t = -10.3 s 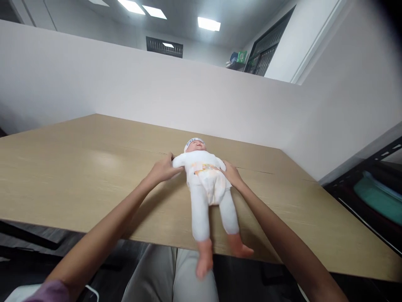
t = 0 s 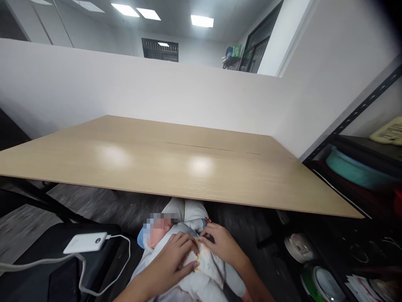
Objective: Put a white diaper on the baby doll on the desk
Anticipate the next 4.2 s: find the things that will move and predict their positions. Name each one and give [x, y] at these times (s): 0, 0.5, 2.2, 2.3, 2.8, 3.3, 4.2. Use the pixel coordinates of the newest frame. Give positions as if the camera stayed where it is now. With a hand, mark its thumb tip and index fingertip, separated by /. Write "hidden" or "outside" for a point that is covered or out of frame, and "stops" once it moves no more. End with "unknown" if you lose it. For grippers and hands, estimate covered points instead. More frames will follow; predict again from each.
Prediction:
baby doll in white outfit: [187, 263] [182, 260] [173, 263] [172, 263] [172, 265] [171, 265] [168, 267]
white diaper: [206, 267] [200, 269] [203, 225] [203, 224] [201, 225] [197, 225] [191, 207]
left hand: [198, 266]/[199, 258] [176, 295]/[179, 290] [207, 290]/[211, 269] [208, 291]/[212, 269] [207, 292]/[212, 270] [208, 294]/[214, 269] [202, 291]/[210, 280]
right hand: [200, 238]/[200, 242] [195, 246]/[188, 238] [210, 230]/[215, 230] [211, 231]/[217, 230] [206, 221]/[211, 219] [203, 222]/[207, 218] [170, 229]/[162, 220]

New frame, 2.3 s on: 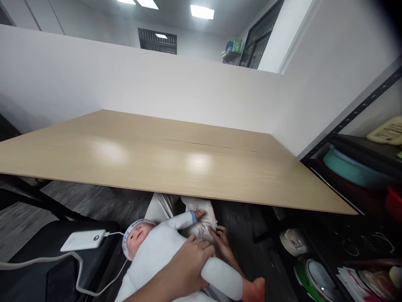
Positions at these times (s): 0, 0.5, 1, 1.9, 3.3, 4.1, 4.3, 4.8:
baby doll in white outfit: [173, 260] [172, 262] [171, 263] [169, 265] [203, 198] [198, 152] [198, 147] [197, 144]
white diaper: [203, 221] [201, 222] [197, 222] [193, 205] stops
left hand: [209, 287]/[212, 266] [207, 288]/[213, 266] [208, 289]/[214, 266] [203, 287]/[211, 276] [175, 181]/[169, 175] [182, 145]/[176, 141] [182, 141]/[176, 134] [175, 140]/[175, 133]
right hand: [211, 228]/[216, 227] [205, 218]/[210, 216] [202, 219]/[207, 215] [170, 227]/[162, 218] [225, 183]/[229, 180] [215, 148]/[217, 148] [215, 146]/[217, 144] [217, 144]/[221, 143]

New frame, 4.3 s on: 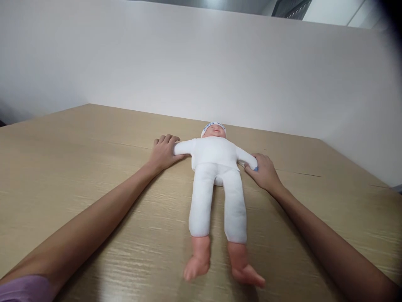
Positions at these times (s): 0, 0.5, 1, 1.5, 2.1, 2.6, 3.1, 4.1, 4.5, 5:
baby doll in white outfit: [215, 165] [213, 161] [214, 156] stops
left hand: [188, 155]/[180, 142] [177, 152]/[177, 141] [177, 150]/[177, 140] [170, 150]/[169, 143] [167, 150]/[167, 146] [162, 143]/[164, 147] [161, 143]/[162, 148] [162, 142]/[162, 149] [162, 142]/[161, 149] [162, 143]/[164, 147]
right hand: [246, 165]/[248, 160] [249, 161]/[253, 158] [253, 162]/[255, 154] [255, 164]/[255, 156] [254, 165]/[256, 157] [263, 164]/[260, 159] [263, 163]/[260, 161] [263, 164]/[260, 161] [262, 163]/[259, 161] [263, 163]/[259, 158]

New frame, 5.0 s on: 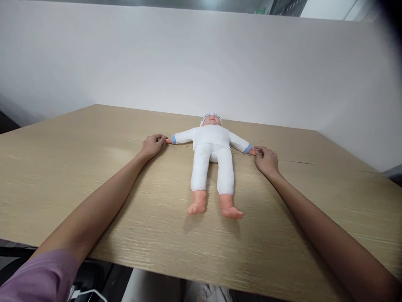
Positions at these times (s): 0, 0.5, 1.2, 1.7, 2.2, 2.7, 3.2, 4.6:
white diaper: [212, 294] [212, 294] [212, 294] [212, 294] [212, 294] [212, 294] outside [212, 297]
left hand: [165, 137]/[166, 141] [164, 137]/[164, 143] [165, 136]/[165, 143] [166, 137]/[166, 142] [154, 136]/[161, 139] outside outside outside
right hand: [258, 153]/[255, 149] [258, 153]/[256, 152] [258, 152]/[256, 152] [258, 153]/[256, 152] [262, 153]/[260, 150] outside outside/[219, 301] outside/[246, 275]

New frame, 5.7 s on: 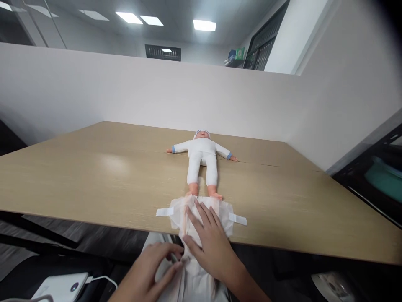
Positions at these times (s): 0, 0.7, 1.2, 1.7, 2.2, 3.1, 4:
baby doll in white outfit: [202, 154] [202, 154] [200, 149] [199, 143] [202, 144] [201, 152] [201, 153]
white diaper: [198, 247] [198, 236] [196, 229] [201, 197] [201, 177] [200, 173] [200, 173]
left hand: [177, 266]/[182, 254] [195, 183]/[216, 184] [210, 166]/[220, 163] [209, 146]/[216, 140] [209, 142]/[212, 137] [186, 178]/[194, 169] [179, 178]/[195, 173]
right hand: [187, 236]/[185, 208] [191, 226]/[188, 202] [191, 221]/[186, 198] [192, 172]/[191, 164] [194, 154]/[195, 151] [224, 178]/[215, 178] [215, 182]/[209, 173]

